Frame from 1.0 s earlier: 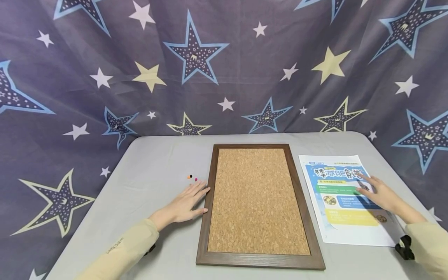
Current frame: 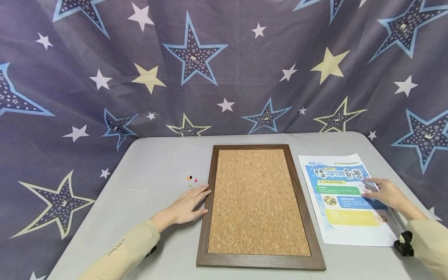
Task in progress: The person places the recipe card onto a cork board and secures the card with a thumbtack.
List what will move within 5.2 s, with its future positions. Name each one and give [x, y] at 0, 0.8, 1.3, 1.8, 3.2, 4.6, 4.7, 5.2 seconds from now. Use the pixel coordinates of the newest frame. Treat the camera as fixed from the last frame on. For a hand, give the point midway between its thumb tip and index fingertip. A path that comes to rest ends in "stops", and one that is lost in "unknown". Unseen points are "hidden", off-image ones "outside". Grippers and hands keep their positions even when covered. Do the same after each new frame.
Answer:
colorful printed recipe sheet: [342, 195] [343, 194] [345, 192] [348, 188] [320, 184] [272, 187] [267, 188] [258, 192]
right hand: [357, 188] [370, 188] [371, 186] [373, 183] [341, 176] [296, 179] [293, 180] [284, 182]

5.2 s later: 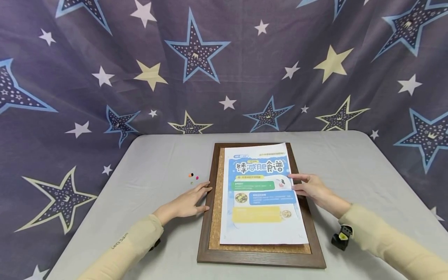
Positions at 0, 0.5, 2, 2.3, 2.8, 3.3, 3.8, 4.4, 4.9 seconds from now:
right hand: [286, 180] [282, 182] [282, 186] [282, 187] [285, 184] [281, 193] stops

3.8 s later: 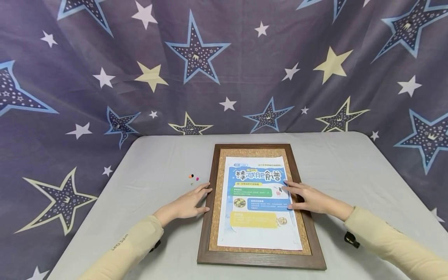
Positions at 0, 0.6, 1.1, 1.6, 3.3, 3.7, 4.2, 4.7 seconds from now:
left hand: [207, 197] [207, 198] [200, 191] [194, 187] [189, 184] [189, 184] [190, 182] [193, 178]

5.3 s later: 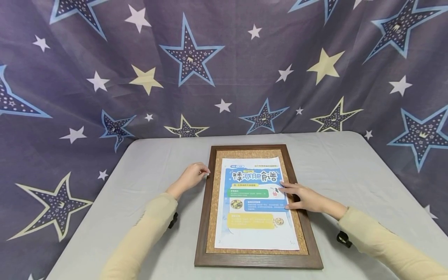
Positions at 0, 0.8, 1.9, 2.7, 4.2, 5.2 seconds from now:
green thumbtack: [208, 175] [229, 167] [258, 164] [273, 163] [278, 164] hidden
left hand: [204, 173] [224, 166] [253, 163] [270, 163] [273, 165] [273, 164]

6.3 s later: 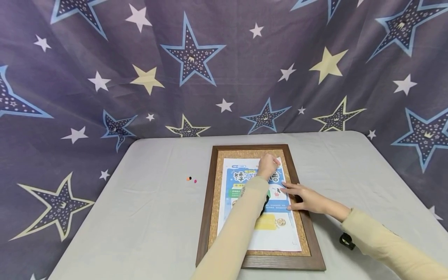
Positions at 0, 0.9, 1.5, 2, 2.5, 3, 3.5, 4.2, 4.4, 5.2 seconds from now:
left hand: [273, 164] [271, 168] [254, 167] [233, 166] [217, 167] [201, 172] [194, 177] [190, 180] stops

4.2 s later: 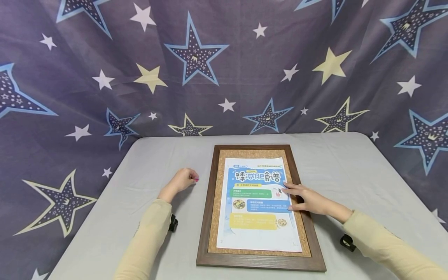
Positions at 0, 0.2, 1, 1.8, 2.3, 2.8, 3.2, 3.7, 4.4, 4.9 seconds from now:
pink thumbtack: [197, 180] [197, 180] [197, 180] [196, 181] [198, 179] [204, 175] [209, 172] [216, 170] [224, 168] [226, 166]
left hand: [192, 179] [193, 179] [193, 179] [193, 180] [195, 178] [202, 174] [206, 172] [215, 168] [223, 167] [223, 165]

